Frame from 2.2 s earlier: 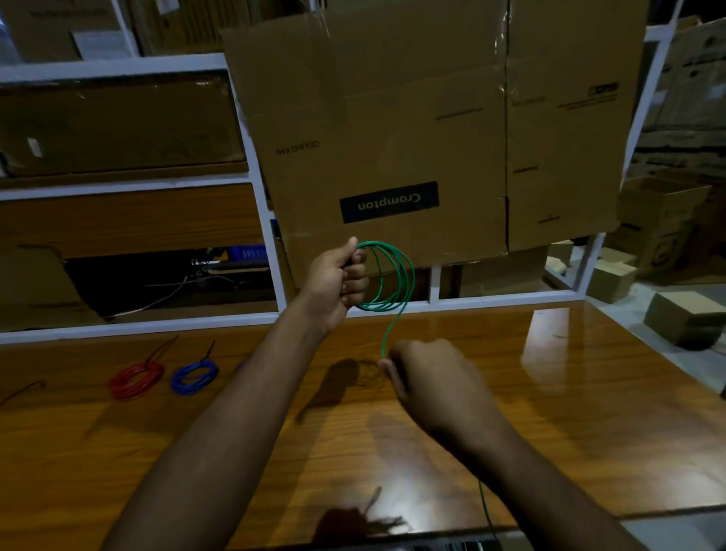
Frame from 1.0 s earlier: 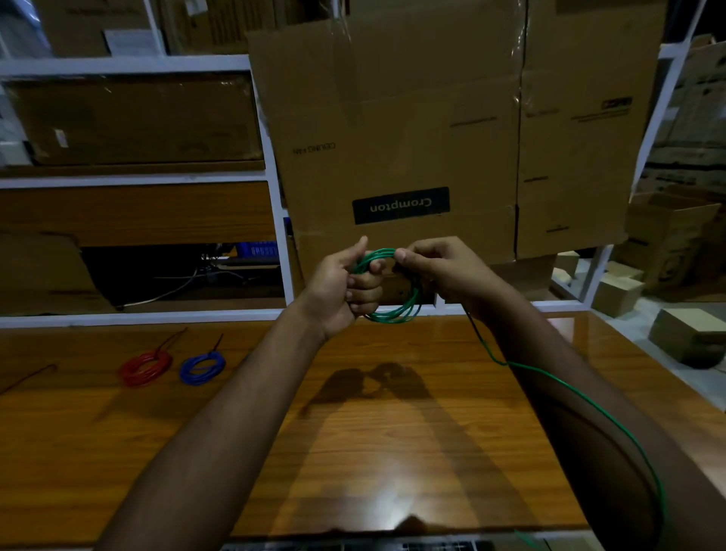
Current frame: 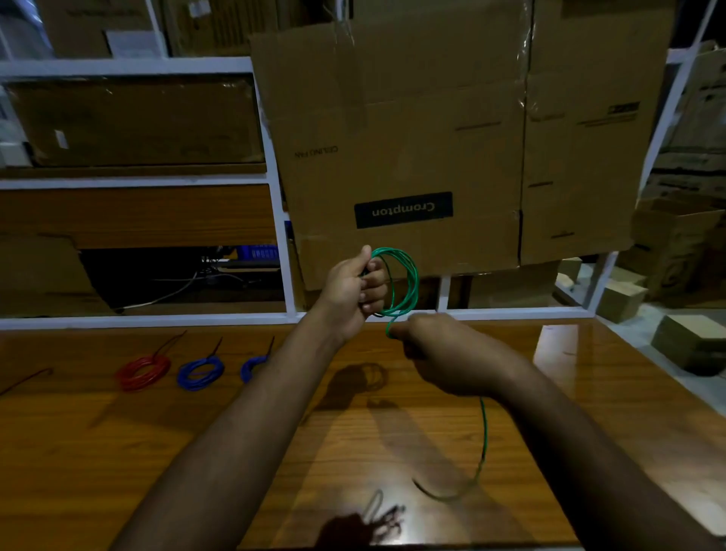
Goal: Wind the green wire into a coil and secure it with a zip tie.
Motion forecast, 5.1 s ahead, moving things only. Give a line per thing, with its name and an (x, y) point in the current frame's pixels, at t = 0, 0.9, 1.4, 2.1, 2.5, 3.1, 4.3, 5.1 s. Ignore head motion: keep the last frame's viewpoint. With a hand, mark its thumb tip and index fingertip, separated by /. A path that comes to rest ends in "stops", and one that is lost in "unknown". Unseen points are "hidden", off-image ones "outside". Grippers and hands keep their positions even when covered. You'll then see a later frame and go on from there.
green wire: (391, 283) (397, 301) (389, 287) (405, 282) (410, 281) (377, 364) (92, 449) (84, 398)
left hand: (366, 248)/(371, 270) (377, 259)/(381, 279) (359, 253)/(359, 273) (368, 253)/(378, 270) (367, 259)/(383, 276) (358, 317)/(364, 342) (86, 417)/(80, 429) (77, 375)/(63, 384)
right hand: (411, 346)/(393, 345) (416, 261)/(417, 254) (455, 294)/(452, 273) (424, 328)/(416, 313) (403, 323)/(410, 313) (383, 327)/(378, 352) (119, 409)/(115, 413) (147, 369)/(146, 368)

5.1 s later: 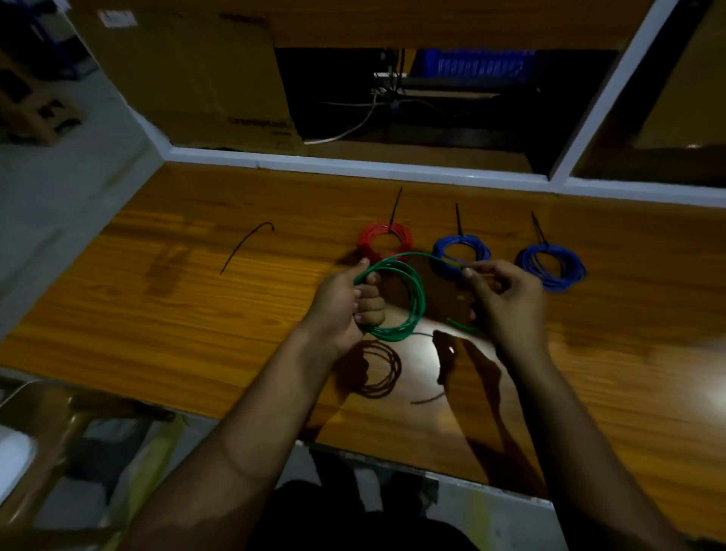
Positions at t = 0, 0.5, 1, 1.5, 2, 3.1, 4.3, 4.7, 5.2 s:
green wire: (392, 299) (320, 293) (257, 328) (251, 326) (236, 322) (325, 323) (165, 266) (175, 273) (205, 282)
black zip tie: (244, 241) (244, 241) (244, 241) (244, 241) (244, 241) (244, 241) (251, 234) (256, 229) (274, 222)
left hand: (367, 262)/(369, 280) (297, 261)/(295, 278) (241, 288)/(238, 313) (223, 293)/(230, 320) (226, 288)/(222, 325) (320, 270)/(323, 303) (167, 221)/(151, 242) (179, 224)/(167, 248) (210, 229)/(195, 256)
right hand: (469, 271)/(464, 268) (352, 350)/(346, 320) (250, 392)/(249, 382) (241, 364)/(241, 344) (221, 355)/(221, 340) (342, 276)/(335, 308) (255, 224)/(262, 223) (262, 220)/(265, 212) (289, 199)/(291, 200)

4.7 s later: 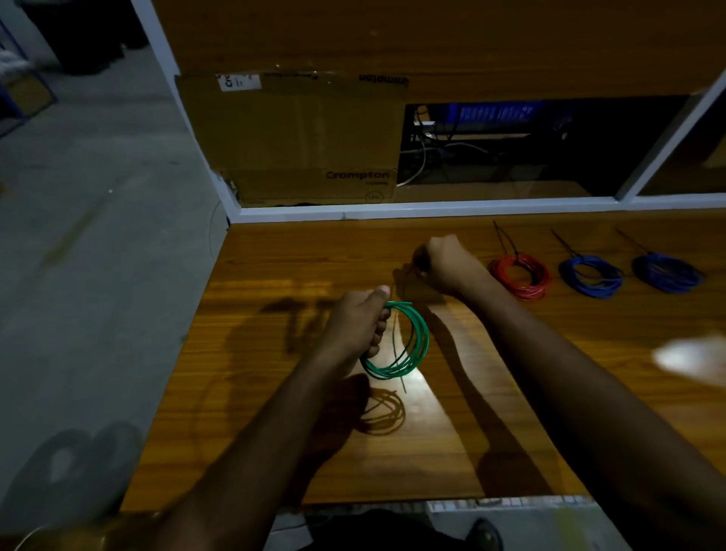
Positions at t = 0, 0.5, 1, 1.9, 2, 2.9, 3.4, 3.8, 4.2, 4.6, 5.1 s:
green wire: (397, 340) (450, 342) (476, 345) (483, 342) (487, 341) (494, 335) (489, 338) (502, 334) (512, 307) (516, 344) (523, 346)
black zip tie: (406, 279) (454, 270) (493, 264) (472, 276) (481, 270) (491, 289) (495, 296) (497, 313) (503, 322) (529, 306) (531, 325)
left hand: (384, 285)/(385, 313) (437, 285)/(438, 316) (459, 286)/(461, 318) (466, 284)/(468, 316) (471, 282)/(471, 314) (478, 276)/(484, 309) (485, 279)/(487, 305) (488, 278)/(497, 293) (492, 269)/(499, 281) (511, 290)/(512, 296) (503, 294)/(508, 305)
right hand: (421, 270)/(416, 261) (475, 243)/(470, 245) (493, 254)/(486, 247) (483, 250)/(478, 240) (491, 239)/(486, 228) (478, 266)/(482, 276) (498, 266)/(508, 281) (499, 259)/(490, 258) (511, 362)/(496, 343) (536, 334)/(533, 312) (556, 298)/(565, 277)

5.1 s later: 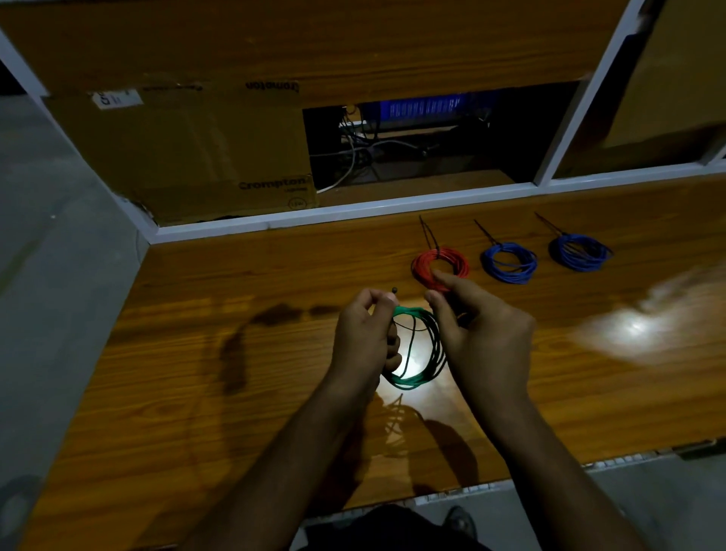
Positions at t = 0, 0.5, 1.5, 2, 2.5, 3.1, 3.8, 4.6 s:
green wire: (413, 347) (416, 348) (418, 355) (408, 350) (413, 349) (402, 347) (403, 296) (384, 276)
black zip tie: (408, 326) (412, 294) (415, 301) (412, 308) (398, 260) (385, 263) (397, 255) (381, 240)
left hand: (391, 296)/(397, 306) (396, 293)/(400, 305) (410, 293)/(416, 304) (399, 296)/(407, 304) (387, 294)/(399, 305) (374, 297)/(389, 308) (377, 278)/(393, 284) (365, 274)/(363, 269)
right hand: (432, 296)/(439, 274) (429, 301)/(435, 293) (419, 297)/(424, 296) (405, 287)/(408, 296) (402, 209)/(399, 213) (378, 201)/(380, 203) (418, 287)/(407, 293) (395, 281)/(396, 278)

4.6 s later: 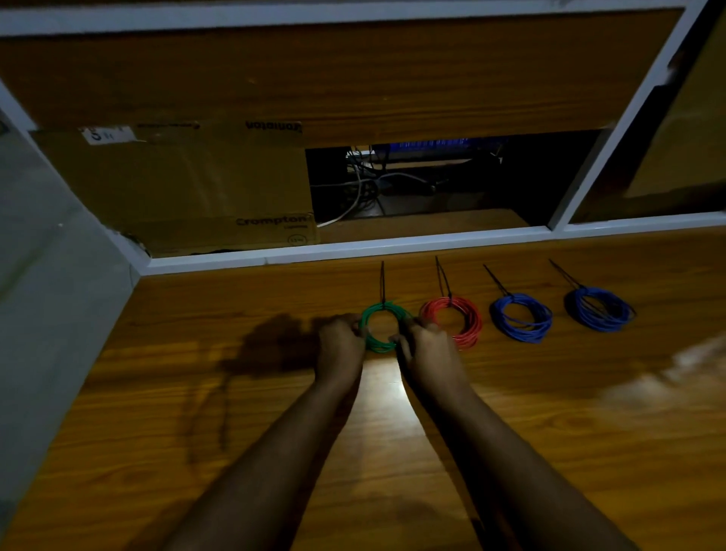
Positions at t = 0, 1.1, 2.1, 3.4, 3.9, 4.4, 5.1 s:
green wire: (385, 327) (385, 328) (385, 328) (374, 349) (369, 335) (360, 323) (378, 315)
black zip tie: (383, 283) (377, 285) (377, 285) (373, 285) (362, 289) (352, 273) (354, 265)
left hand: (364, 324)/(363, 317) (377, 370)/(369, 340) (364, 289)/(361, 297) (362, 320)/(368, 327) (350, 308)/(356, 319) (330, 300)/(342, 308) (344, 294)/(362, 307)
right hand: (397, 335)/(398, 331) (412, 285)/(427, 249) (398, 312)/(416, 260) (406, 299)/(398, 305) (410, 328)/(403, 321) (409, 363)/(399, 360) (368, 355)/(363, 333)

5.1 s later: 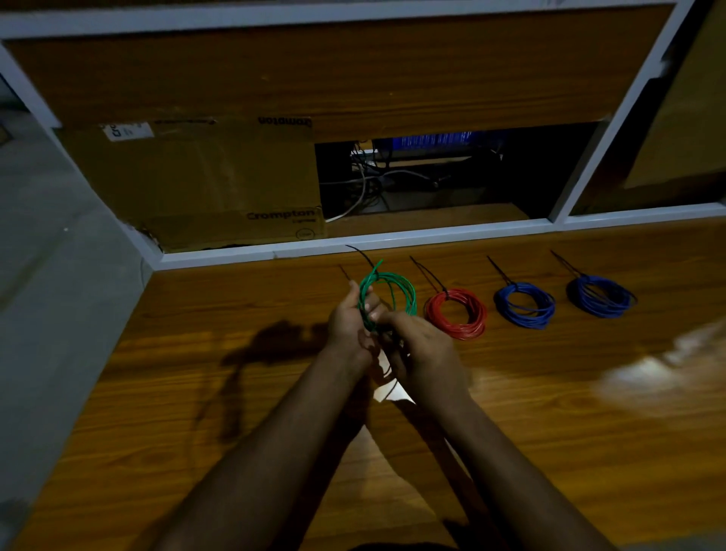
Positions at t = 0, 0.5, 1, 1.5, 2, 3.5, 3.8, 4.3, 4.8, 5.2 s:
green wire: (388, 299) (384, 294) (386, 293) (386, 291) (388, 297) (385, 293) (387, 291) (391, 282) (389, 280) (380, 288)
black zip tie: (363, 253) (356, 253) (355, 248) (356, 245) (363, 232) (366, 235) (362, 237) (360, 235) (355, 237) (347, 235)
left hand: (355, 281)/(372, 292) (348, 273)/(368, 290) (352, 272)/(369, 285) (359, 271)/(366, 287) (364, 271)/(378, 277) (367, 274)/(375, 281) (366, 277)/(377, 279) (363, 274)/(372, 280) (361, 273)/(373, 276) (348, 271)/(356, 275)
right hand: (380, 334)/(375, 314) (401, 337)/(391, 308) (402, 333)/(398, 306) (387, 328)/(385, 311) (383, 279)/(381, 262) (388, 275)/(388, 261) (383, 280)/(384, 272) (383, 296)/(384, 279) (382, 302)/(383, 273) (401, 291)/(404, 280)

